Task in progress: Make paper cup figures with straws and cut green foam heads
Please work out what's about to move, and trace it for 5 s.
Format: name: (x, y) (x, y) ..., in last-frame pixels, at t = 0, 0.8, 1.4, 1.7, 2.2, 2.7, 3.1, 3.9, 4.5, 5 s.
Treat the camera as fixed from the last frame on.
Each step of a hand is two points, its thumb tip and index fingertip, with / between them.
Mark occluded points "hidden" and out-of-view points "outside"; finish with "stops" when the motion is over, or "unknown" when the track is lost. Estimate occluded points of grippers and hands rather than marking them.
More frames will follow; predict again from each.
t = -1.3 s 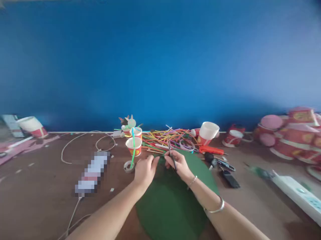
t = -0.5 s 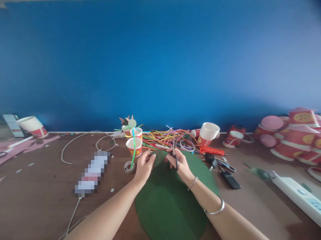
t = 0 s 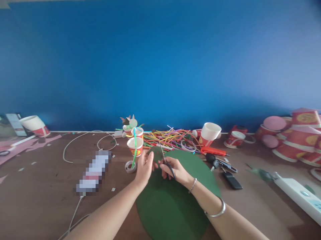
left hand: (153, 152)/(153, 154) (155, 153)/(154, 157) (156, 153)/(155, 157) (156, 153)/(154, 157) (156, 153)/(155, 157) (154, 152)/(153, 159) (155, 153)/(154, 161) (156, 153)/(150, 160) (154, 152)/(149, 160) (155, 153)/(153, 160)

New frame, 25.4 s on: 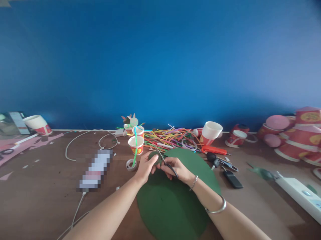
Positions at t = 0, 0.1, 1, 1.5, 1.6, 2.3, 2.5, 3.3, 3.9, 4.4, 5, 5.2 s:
black-handled scissors: (165, 162) (165, 162) (165, 162) (165, 162) (165, 162) (165, 162) (165, 162) (165, 163) (165, 164) (175, 152) (179, 153) (178, 153)
small green foam piece: (155, 157) (155, 157) (155, 157) (155, 157) (155, 157) (155, 157) (154, 157) (153, 157) (153, 157) (157, 156) (164, 165) (163, 165)
left hand: (160, 155)/(159, 159) (159, 155)/(159, 159) (159, 155)/(157, 160) (160, 155)/(157, 161) (160, 155)/(157, 161) (160, 155)/(157, 159) (159, 154)/(157, 157) (158, 156)/(157, 156) (157, 155)/(155, 158) (159, 159)/(158, 151) (161, 166)/(166, 160) (158, 164)/(165, 159)
right hand: (160, 168)/(161, 170) (160, 168)/(161, 169) (160, 169)/(164, 170) (160, 169)/(163, 169) (160, 169)/(164, 169) (160, 168)/(163, 170) (160, 168)/(163, 170) (160, 168)/(164, 172) (159, 169)/(163, 171) (168, 155)/(168, 155) (173, 149)/(175, 150) (171, 150)/(174, 152)

